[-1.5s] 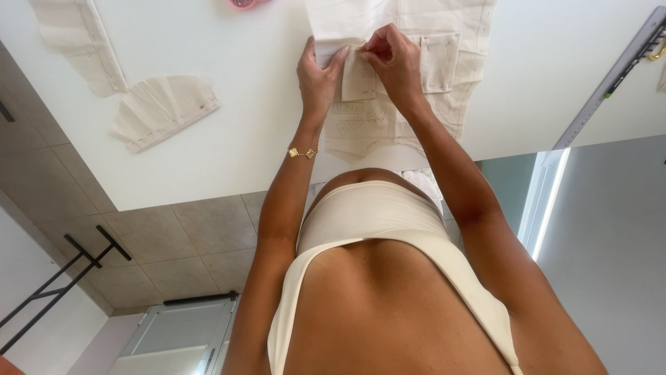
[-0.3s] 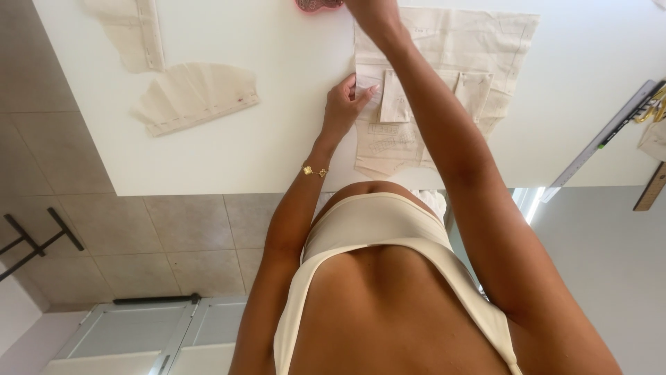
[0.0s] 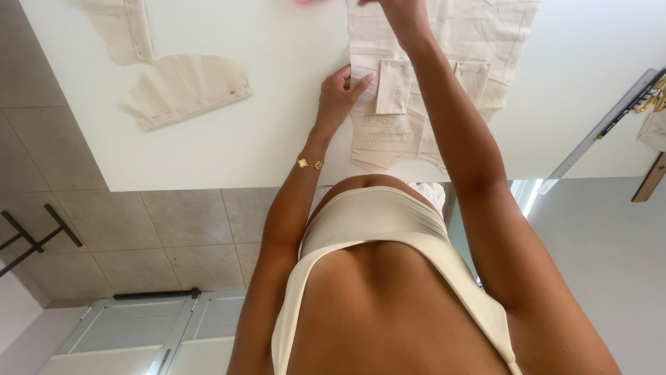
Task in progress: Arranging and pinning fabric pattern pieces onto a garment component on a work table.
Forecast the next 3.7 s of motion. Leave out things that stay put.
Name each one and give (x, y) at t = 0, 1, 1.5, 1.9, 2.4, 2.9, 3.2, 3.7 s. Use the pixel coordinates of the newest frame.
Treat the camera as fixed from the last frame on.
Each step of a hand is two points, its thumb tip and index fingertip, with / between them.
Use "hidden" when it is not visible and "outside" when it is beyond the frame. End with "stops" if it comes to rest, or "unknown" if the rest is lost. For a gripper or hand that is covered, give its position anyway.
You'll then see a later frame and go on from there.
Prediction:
left hand: (375, 76)/(348, 91) (384, 123)/(398, 109) (383, 113)/(385, 107) (382, 104)/(366, 84) (383, 106)/(369, 99) (384, 102)/(363, 115) (391, 106)/(377, 112) (398, 102)/(381, 86)

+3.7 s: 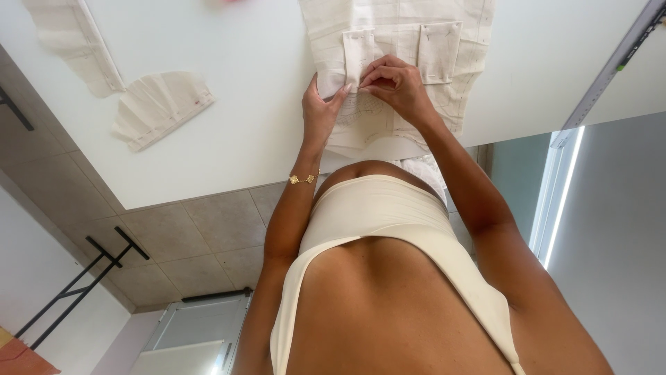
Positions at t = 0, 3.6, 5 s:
cream fabric bodice panel with two pockets: (396, 58) (379, 44) (403, 60)
left hand: (350, 84)/(336, 70) (319, 81)/(319, 54) (355, 73)/(333, 87)

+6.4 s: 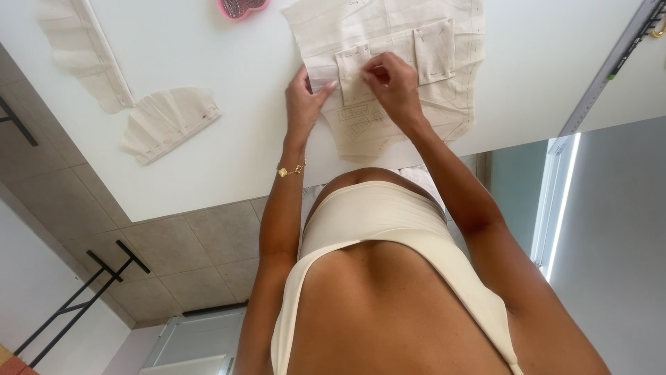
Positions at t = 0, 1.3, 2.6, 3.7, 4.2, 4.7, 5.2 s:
cream fabric bodice panel with two pockets: (393, 65) (389, 66) (357, 45) (357, 45) (358, 52) (370, 47) (386, 42)
left hand: (335, 82)/(320, 65) (321, 65)/(326, 30) (352, 120)/(359, 97) (343, 115)/(350, 94) (345, 65)/(323, 41) (357, 48)/(317, 42) (367, 40)/(358, 35)
right hand: (366, 73)/(368, 71) (522, 175)/(526, 176) outside unknown

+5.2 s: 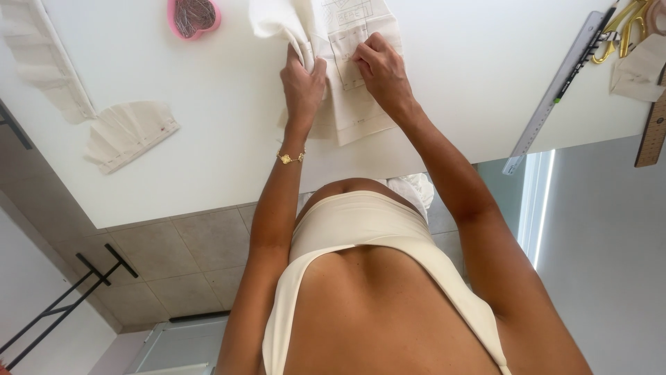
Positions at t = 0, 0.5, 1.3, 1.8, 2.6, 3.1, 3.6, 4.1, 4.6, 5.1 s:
cream fabric bodice panel with two pockets: (337, 60) (340, 61) (342, 60) (347, 59) (348, 60) (329, 75) stops
left hand: (318, 58)/(310, 54) (341, 66)/(323, 53) (346, 64)/(330, 61) (344, 64)/(337, 59) (353, 61)/(345, 54) (260, 86)/(240, 72) (327, 88)/(301, 59) (294, 104)/(285, 76) (299, 102)/(288, 72) (259, 106)/(243, 80)
right hand: (362, 53)/(359, 61) (360, 54)/(361, 64) (362, 55)/(362, 63) (365, 61)/(364, 63) (368, 61)/(368, 59) (398, 62)/(394, 47) (330, 78)/(344, 33) (327, 78)/(336, 38) (206, 12)/outside (188, 1)/(189, 4)

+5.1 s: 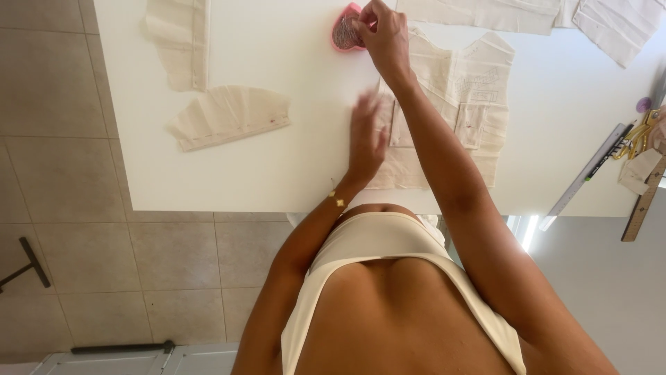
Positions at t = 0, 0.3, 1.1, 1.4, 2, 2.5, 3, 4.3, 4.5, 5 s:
cream fabric bodice panel with two pockets: (439, 112) (439, 112) (439, 112) (446, 123) stops
left hand: (387, 125)/(384, 99) (371, 134)/(358, 109) (386, 125)/(372, 100) (399, 122)/(375, 128) (407, 129)/(396, 123) (406, 129)/(395, 126) stops
right hand: (355, 20)/(360, 23) (356, 27)/(365, 25) (419, 112)/(419, 113) (424, 113)/(425, 116) (406, 128)/(413, 131) (413, 130)/(418, 129) (413, 131)/(415, 133) (417, 134)/(424, 137) (417, 133)/(425, 126) (417, 132)/(417, 128)

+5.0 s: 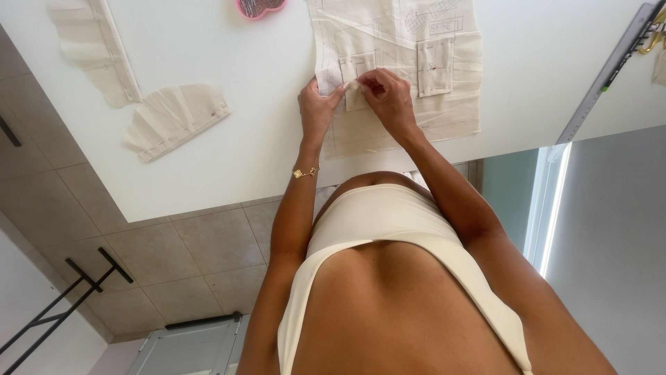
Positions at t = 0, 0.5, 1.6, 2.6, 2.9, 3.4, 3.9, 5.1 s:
left hand: (348, 82)/(338, 90) (347, 83)/(339, 88) (351, 82)/(337, 90) (353, 84)/(338, 95) (343, 92)/(330, 93) (349, 96)/(336, 83) (351, 93)/(337, 86) (366, 90)/(364, 59)
right hand: (362, 85)/(359, 80) (369, 86)/(365, 78) (373, 86)/(371, 85) (364, 83)/(362, 83) (359, 89)/(354, 87) (362, 85)/(357, 79) (369, 87)/(367, 74) (395, 60)/(385, 65)

